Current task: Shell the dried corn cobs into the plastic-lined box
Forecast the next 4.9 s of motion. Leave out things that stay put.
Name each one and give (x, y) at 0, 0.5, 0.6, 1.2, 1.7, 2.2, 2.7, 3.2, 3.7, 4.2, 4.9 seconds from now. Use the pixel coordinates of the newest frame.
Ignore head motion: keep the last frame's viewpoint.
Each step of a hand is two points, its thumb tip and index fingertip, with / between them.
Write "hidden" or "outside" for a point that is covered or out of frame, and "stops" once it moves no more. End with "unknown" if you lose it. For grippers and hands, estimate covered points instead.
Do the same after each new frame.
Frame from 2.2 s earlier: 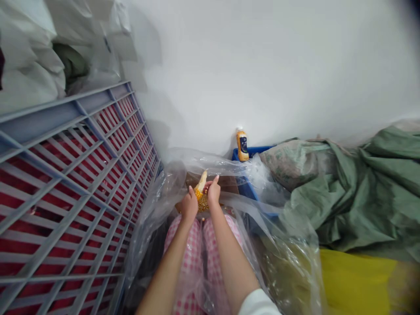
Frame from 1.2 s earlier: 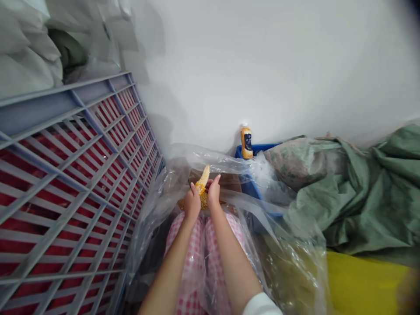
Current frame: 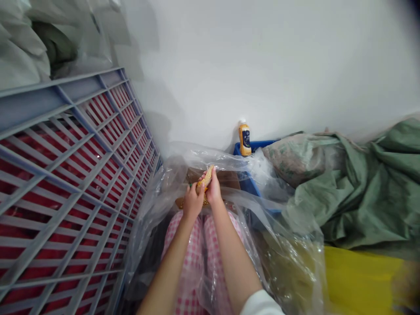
partly shelled corn cob: (205, 180) (206, 180) (206, 180) (207, 183) (207, 183) (208, 185) stops
left hand: (202, 185)/(200, 184) (204, 188)/(203, 188) (203, 187)/(203, 188) (203, 187)/(204, 192) (206, 190)/(204, 187) (202, 187)/(208, 188) (202, 186)/(206, 189) (205, 186)/(208, 187) (197, 183)/(204, 190) (202, 184)/(206, 192) (200, 184)/(204, 188)
right hand: (215, 167)/(205, 174) (211, 168)/(205, 175) (211, 168)/(205, 176) (214, 170)/(208, 177) (214, 172)/(208, 176) (211, 169)/(209, 179) (212, 169)/(209, 179) (213, 169)/(209, 179) (215, 170)/(210, 179) (217, 171)/(212, 178) (220, 170)/(214, 177)

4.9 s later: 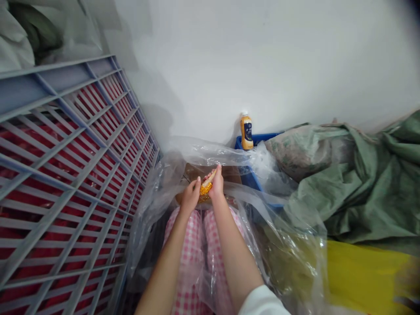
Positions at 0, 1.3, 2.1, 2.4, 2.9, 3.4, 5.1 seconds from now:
left hand: (199, 179)/(204, 183) (206, 183)/(208, 193) (206, 184)/(206, 189) (202, 186)/(205, 191) (200, 181)/(205, 191) (204, 184)/(206, 191) (198, 182)/(202, 182)
right hand: (220, 165)/(213, 172) (219, 163)/(212, 172) (223, 164)/(216, 172) (221, 162)/(215, 171) (222, 165)/(216, 172) (221, 163)/(215, 171) (227, 174)/(221, 178)

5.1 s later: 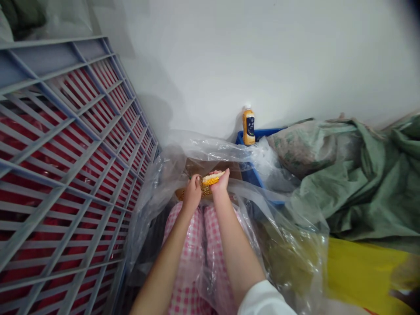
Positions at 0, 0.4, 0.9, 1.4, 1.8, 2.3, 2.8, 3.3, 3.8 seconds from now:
small thin metal pick: (199, 177) (200, 177) (200, 177) (196, 176) (192, 176) (187, 175) (189, 175) (187, 177) hidden
right hand: (228, 169)/(222, 174) (222, 174)/(218, 175) (221, 178)/(217, 175) (212, 171)/(209, 168) (215, 175)/(208, 169) (218, 172)/(211, 170) (221, 171)/(217, 172) (222, 170)/(218, 172) (223, 166)/(217, 169)

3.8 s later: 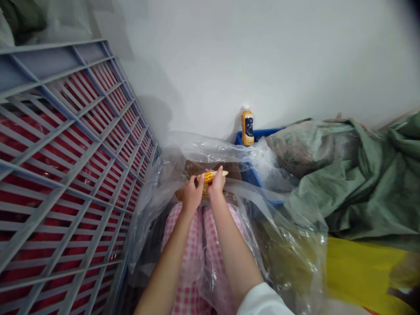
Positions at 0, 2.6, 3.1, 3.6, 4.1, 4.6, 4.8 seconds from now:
partly shelled corn cob: (211, 177) (191, 172) (194, 172) stops
right hand: (222, 166)/(216, 169) (190, 177)/(191, 185) (193, 178)/(192, 185) (196, 177)/(194, 185) (198, 176)/(195, 185) stops

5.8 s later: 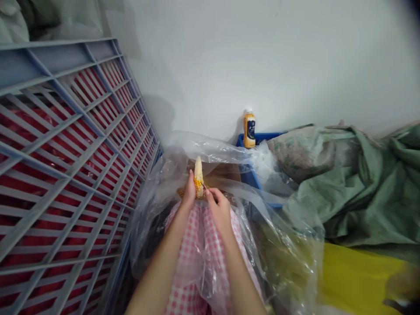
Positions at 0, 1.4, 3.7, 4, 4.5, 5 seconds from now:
left hand: (191, 170)/(203, 184) (200, 174)/(203, 179) (192, 172)/(200, 184) (194, 173)/(202, 184) (192, 173)/(202, 184) (189, 172)/(199, 182)
right hand: (211, 189)/(206, 193) (210, 192)/(206, 198) (209, 193)/(204, 200) (209, 194)/(205, 198) (211, 195)/(205, 202) (207, 196)/(202, 202)

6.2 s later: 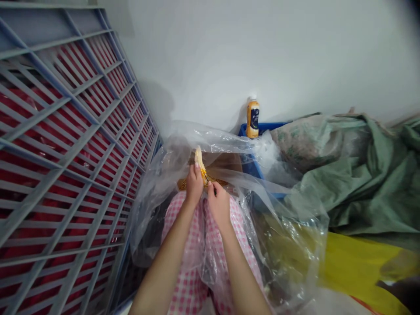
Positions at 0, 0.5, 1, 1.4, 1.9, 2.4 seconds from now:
left hand: (196, 164)/(201, 169) (206, 167)/(203, 171) (196, 164)/(202, 167) (199, 164)/(204, 169) (197, 163)/(203, 167) (201, 165)/(206, 170)

